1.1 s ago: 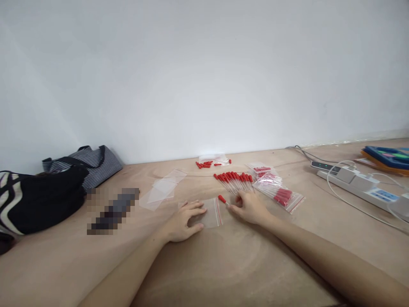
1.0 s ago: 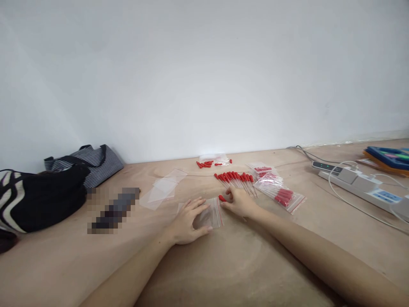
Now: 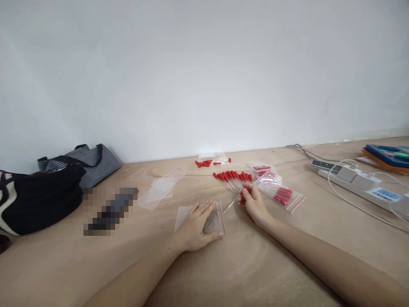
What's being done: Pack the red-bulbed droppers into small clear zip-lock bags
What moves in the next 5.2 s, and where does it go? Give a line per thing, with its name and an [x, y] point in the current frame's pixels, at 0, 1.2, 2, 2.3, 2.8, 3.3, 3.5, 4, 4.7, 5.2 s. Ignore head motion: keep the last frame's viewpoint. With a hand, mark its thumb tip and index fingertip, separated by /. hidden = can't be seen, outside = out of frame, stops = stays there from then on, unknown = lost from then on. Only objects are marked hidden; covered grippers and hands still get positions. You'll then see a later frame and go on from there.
red-bulbed dropper: [235, 200] [211, 219] [207, 220] stops
red-bulbed dropper: hidden hidden [247, 182] [243, 190] [233, 203] [221, 212] [217, 216] [206, 216] stops
right hand: [243, 188]/[243, 187] [223, 218]/[223, 222] [247, 180]/[245, 176] [245, 182]/[247, 171] [237, 194]/[243, 190] [230, 204]/[235, 203] [226, 213]/[226, 211] [218, 217]/[220, 216] [235, 183]/[238, 183] [241, 180]/[241, 171]

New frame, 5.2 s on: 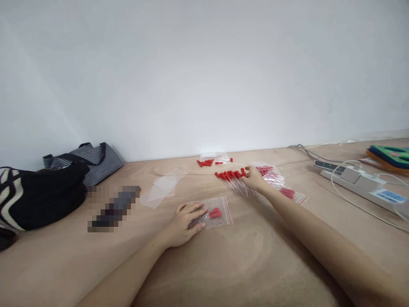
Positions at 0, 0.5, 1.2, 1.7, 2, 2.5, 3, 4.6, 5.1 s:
red-bulbed dropper: [247, 181] [239, 195] [213, 211] [212, 210] [212, 210] [212, 210] [212, 210] hidden hidden
red-bulbed dropper: hidden hidden hidden hidden [239, 181] [241, 191] [236, 198] [212, 210] [212, 210]
red-bulbed dropper: hidden hidden hidden hidden hidden hidden hidden [243, 177] [243, 192]
left hand: [204, 224]/[209, 210] [208, 227]/[211, 205] [208, 226]/[211, 202] [208, 226]/[211, 207] [209, 227]/[211, 208] [208, 226]/[211, 208] [208, 226]/[209, 203] [208, 227]/[209, 206] [208, 226]/[208, 206]
right hand: [242, 180]/[243, 171] [240, 189]/[247, 188] [220, 207]/[223, 209] [236, 185]/[237, 185] [227, 181]/[229, 178] [240, 185]/[244, 173] [238, 193]/[242, 193] [240, 175]/[242, 167] [246, 187]/[250, 178]

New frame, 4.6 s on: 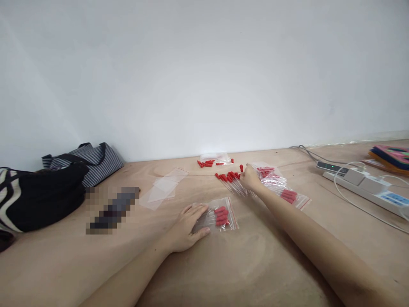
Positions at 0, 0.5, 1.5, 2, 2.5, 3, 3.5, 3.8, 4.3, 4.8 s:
small clear zip-lock bag: [213, 217] [212, 217] [211, 215] [211, 214] [211, 215] [211, 214] [211, 215] [209, 213] [210, 203] [208, 196]
red-bulbed dropper: [244, 178] [245, 194] [213, 209] [211, 208] [209, 210] [209, 210] [209, 210] hidden hidden hidden
left hand: [209, 229]/[210, 208] [208, 229]/[209, 208] [208, 228]/[208, 202] [208, 228]/[208, 202] [208, 228]/[208, 204] [208, 229]/[211, 206] [208, 228]/[210, 206] [208, 228]/[211, 206] [202, 205]/[212, 199] [206, 213]/[210, 213]
right hand: [241, 176]/[243, 168] [247, 189]/[252, 180] [221, 202]/[221, 204] [222, 200]/[221, 202] [226, 207]/[228, 211] [228, 218]/[228, 217] [226, 219]/[228, 219] [224, 219]/[227, 217] [239, 207]/[228, 201] [230, 210]/[223, 205]

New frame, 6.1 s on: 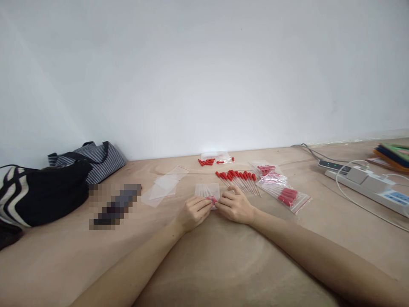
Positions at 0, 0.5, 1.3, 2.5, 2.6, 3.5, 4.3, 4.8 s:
small clear zip-lock bag: [208, 195] [210, 196] [211, 194] [209, 195] [209, 195] [206, 197] [191, 180] [191, 180]
small clear zip-lock bag: [172, 178] [172, 178] [172, 178] [172, 178] [172, 178] [172, 178] [171, 178] [182, 178]
left hand: [211, 207]/[215, 208] [208, 206]/[210, 208] [205, 206]/[209, 206] [208, 207]/[212, 207] [207, 207]/[210, 207] [207, 211]/[207, 199] [173, 181]/[168, 176] [175, 184]/[178, 182]
right hand: [219, 205]/[220, 207] [221, 204]/[221, 208] [219, 203]/[220, 207] [217, 204]/[214, 206] [219, 204]/[215, 207] [228, 216]/[223, 205] [235, 217]/[231, 212] [237, 212]/[234, 211]

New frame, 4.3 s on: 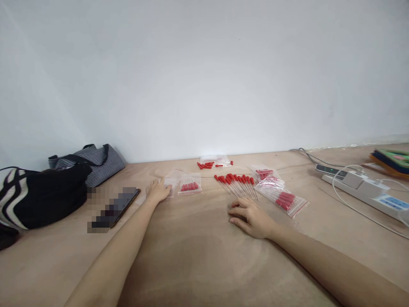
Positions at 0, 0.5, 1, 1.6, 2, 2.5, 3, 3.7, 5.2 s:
small clear zip-lock bag: [170, 182] [181, 182] [211, 217] [207, 216] [207, 217] [207, 216] [208, 215] hidden [211, 216]
red-bulbed dropper: hidden hidden hidden hidden hidden hidden [230, 183] [230, 184] [212, 218]
left hand: [172, 184]/[168, 179] [174, 187]/[177, 185] [206, 227]/[212, 205] [218, 230]/[217, 208] [213, 227]/[216, 205] stops
right hand: [233, 222]/[229, 217] [235, 216]/[232, 215] [237, 212]/[234, 214] [237, 257]/[218, 227] [237, 249]/[222, 231] [226, 183]/[228, 177] [224, 183]/[228, 180] [227, 179]/[228, 176] [234, 204]/[232, 201]

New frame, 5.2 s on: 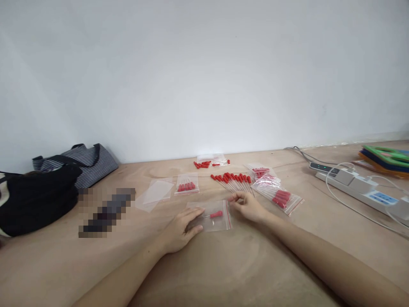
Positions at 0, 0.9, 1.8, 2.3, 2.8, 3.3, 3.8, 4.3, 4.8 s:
red-bulbed dropper: hidden [243, 185] [225, 213] [212, 213] stops
red-bulbed dropper: hidden hidden hidden hidden [251, 187] [250, 187] [247, 187] [240, 197] [233, 205]
right hand: [231, 203]/[229, 201] [243, 179]/[248, 164] [232, 207]/[238, 205] [220, 219]/[226, 218] [254, 190]/[255, 189] [253, 193]/[253, 188] [245, 197]/[250, 172] [239, 189]/[239, 193] [234, 205]/[239, 201]

